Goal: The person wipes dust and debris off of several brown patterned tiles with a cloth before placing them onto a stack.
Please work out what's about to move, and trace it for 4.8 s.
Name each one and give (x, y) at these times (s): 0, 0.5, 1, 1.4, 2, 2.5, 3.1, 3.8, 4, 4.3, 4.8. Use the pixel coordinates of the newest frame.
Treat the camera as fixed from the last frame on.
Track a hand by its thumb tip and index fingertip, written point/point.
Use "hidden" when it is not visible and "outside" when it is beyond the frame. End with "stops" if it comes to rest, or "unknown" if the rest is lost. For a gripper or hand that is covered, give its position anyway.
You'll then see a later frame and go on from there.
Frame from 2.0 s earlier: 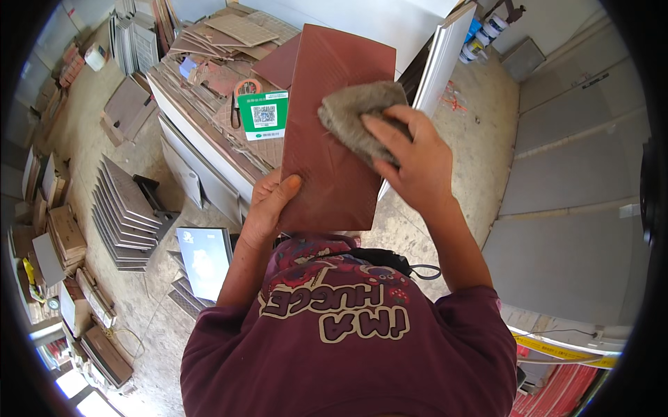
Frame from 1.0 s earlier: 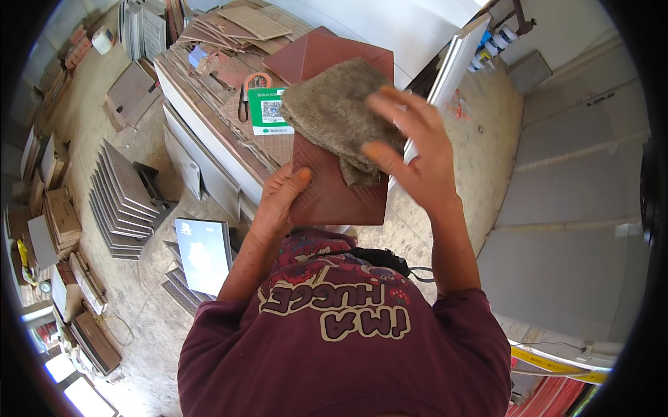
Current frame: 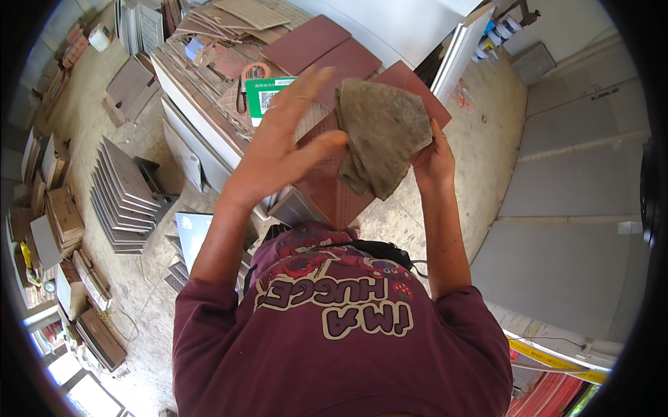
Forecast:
brown patterned tile: (367, 144) (375, 139) (396, 124) (417, 106) (370, 144) (335, 112) (355, 51) (334, 52) (330, 55) (328, 58) (332, 62)
gray-brown cloth: (380, 133) (360, 140) (338, 158) (326, 206) (314, 235) (317, 223) (306, 225) (273, 225) (275, 221) (274, 216) (275, 212)
left hand: (345, 142)/(329, 74) (376, 162)/(387, 124) (343, 194)/(361, 180) (319, 173)/(327, 162) (314, 179)/(322, 186) (301, 171)/(306, 177) (297, 179)/(312, 156) (244, 185)/(265, 169) (247, 182)/(267, 166) (249, 178)/(269, 163) (249, 176)/(268, 163)
right hand: (434, 125)/(417, 115) (449, 125)/(434, 112) (467, 128)/(454, 116) (484, 134)/(471, 121) (453, 124)/(432, 111) (376, 150)/(367, 137) (396, 55)/(386, 52) (355, 49)/(352, 50) (350, 51)/(346, 52) (347, 58)/(344, 58) (346, 67)/(348, 69)

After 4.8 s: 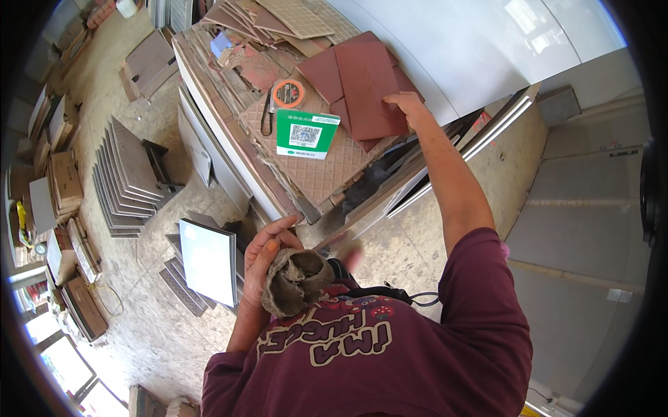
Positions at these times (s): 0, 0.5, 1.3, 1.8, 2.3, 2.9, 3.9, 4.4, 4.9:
brown patterned tile: (371, 90) (367, 89) (370, 84) (370, 81) (377, 76) (383, 72) (380, 64) stops
gray-brown cloth: (296, 281) (297, 275) (303, 275) (303, 269) (303, 267) (303, 267) (262, 262) (263, 266) (256, 261)
brown patterned tile: (293, 16) (293, 16) (293, 16) (293, 16) (293, 16) (293, 16) (288, 12) (290, 6) (331, 12)
left hand: (273, 241)/(293, 220) (274, 235)/(292, 215) (282, 234)/(300, 213) (281, 229)/(299, 210) (281, 227)/(299, 209) (280, 228)/(298, 211) (236, 231)/(260, 215) (233, 233)/(258, 218) (215, 234)/(242, 219)
right hand: (385, 98)/(385, 99) (379, 100)/(391, 98) (352, 120)/(371, 88) (369, 113)/(375, 81) (378, 101)/(384, 76) (379, 91)/(386, 73) (317, 38)/(316, 32) (317, 22)/(323, 20) (369, 10)/(366, 13)

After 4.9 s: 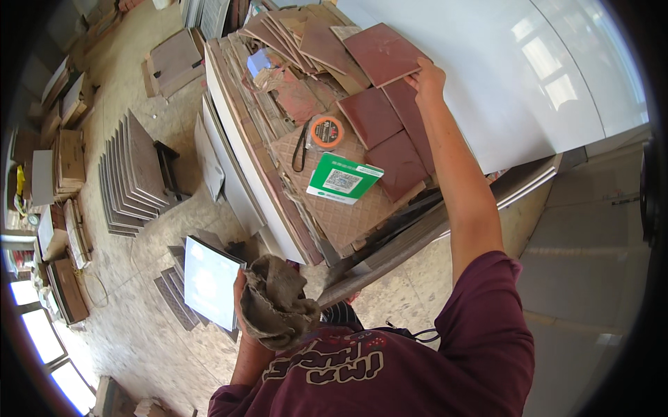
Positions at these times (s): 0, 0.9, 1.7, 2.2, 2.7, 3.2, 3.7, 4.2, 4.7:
gray-brown cloth: (278, 302) (394, 345) (429, 363) (510, 346) (491, 289) (486, 321) (482, 281) (416, 289) (444, 320)
brown patterned tile: (385, 53) (526, 284) (517, 360) (509, 385) (515, 384) (517, 381) (519, 387) (521, 362) (521, 382)
left hand: (236, 269)/(267, 257) (379, 343)/(387, 324) (436, 361)/(429, 346) (507, 359)/(523, 340) (495, 306)/(510, 276) (495, 343)/(511, 328) (488, 290)/(500, 270) (404, 274)/(418, 252) (462, 302)/(462, 276)
right hand: (419, 57)/(415, 59) (535, 239)/(523, 222) (523, 302)/(515, 291) (515, 318)/(506, 307) (521, 328)/(518, 314) (519, 327)/(517, 314) (524, 337)/(522, 323) (531, 330)/(529, 311) (516, 340)/(517, 321)

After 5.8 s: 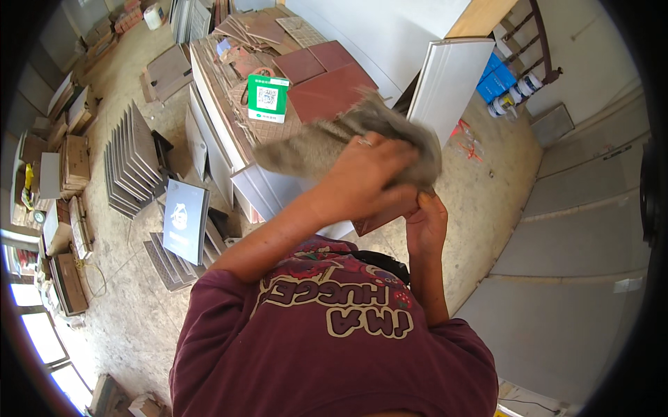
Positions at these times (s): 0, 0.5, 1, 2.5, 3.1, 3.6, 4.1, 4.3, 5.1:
gray-brown cloth: (360, 144) (384, 157) (372, 176) (378, 158) (357, 144) (406, 131) (472, 99) (323, 127) (356, 137)
brown patterned tile: (360, 141) (378, 147) (349, 159) (303, 125) (302, 128) (299, 133) (303, 133) (302, 137) (282, 130)
left hand: (412, 184)/(413, 146) (296, 109)/(288, 93) (313, 146)/(331, 144) (258, 130)/(279, 113) (255, 137)/(278, 118) (252, 144)/(273, 125) (259, 140)/(278, 125) (269, 142)/(291, 125) (246, 142)/(269, 130)
right hand: (426, 194)/(417, 178) (445, 200)/(436, 183) (436, 194)/(419, 178) (398, 187)/(404, 168) (365, 183)/(366, 146) (417, 140)/(429, 114) (484, 110)/(520, 89) (361, 143)/(363, 105) (369, 162)/(378, 142)

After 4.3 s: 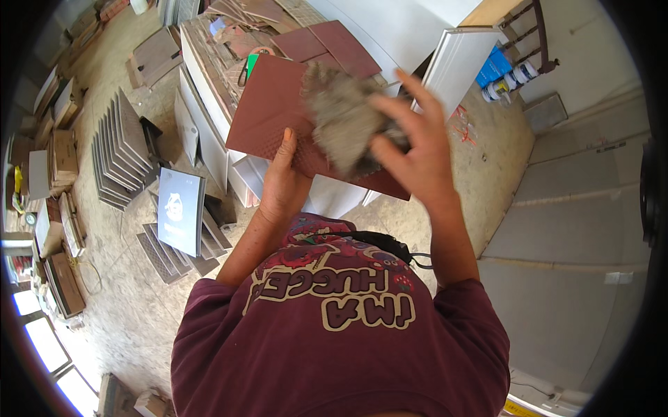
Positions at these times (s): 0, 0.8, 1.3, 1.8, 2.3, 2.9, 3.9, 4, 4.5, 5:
gray-brown cloth: (350, 117) (376, 126) (394, 162) (375, 205) (392, 207) (411, 213) (335, 167) (335, 169) (343, 178) (369, 193)
brown patterned tile: (318, 125) (297, 116) (275, 131) (287, 154) (313, 156) (333, 178) (235, 60) (232, 37) (298, 15) (327, 55)
left hand: (284, 130)/(305, 111) (256, 130)/(280, 116) (217, 143)/(236, 121) (220, 160)/(245, 136) (266, 185)/(277, 160) (292, 217)/(293, 188) (182, 77)/(192, 61) (184, 51)/(193, 39) (278, 10)/(283, 10) (321, 48)/(322, 50)
right hand: (389, 135)/(396, 96) (388, 152)/(400, 132) (414, 150)/(405, 142) (367, 185)/(357, 167) (387, 188)/(379, 173) (403, 206)/(391, 186) (357, 161)/(351, 150) (356, 164)/(350, 152) (366, 177)/(363, 163) (392, 192)/(389, 178)

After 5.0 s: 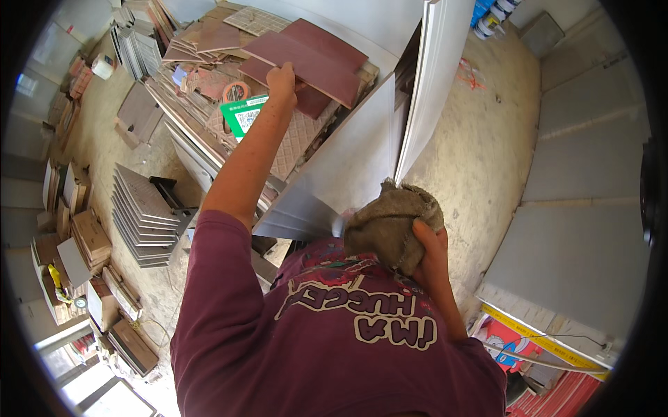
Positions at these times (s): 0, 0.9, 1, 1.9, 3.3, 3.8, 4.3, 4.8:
gray-brown cloth: (392, 226) (401, 220) (402, 219) (406, 211) (421, 200) (348, 97) outside outside
brown patterned tile: (303, 66) (296, 76) stops
left hand: (292, 62)/(295, 63) (282, 75)/(283, 76) (281, 76)/(281, 78) (296, 81)/(265, 87) (337, 109)/(332, 85) stops
right hand: (417, 222)/(410, 200) (425, 215)/(417, 198) (427, 214)/(418, 197) (431, 205)/(423, 189) (445, 192)/(440, 175) (356, 113)/(361, 94) outside outside

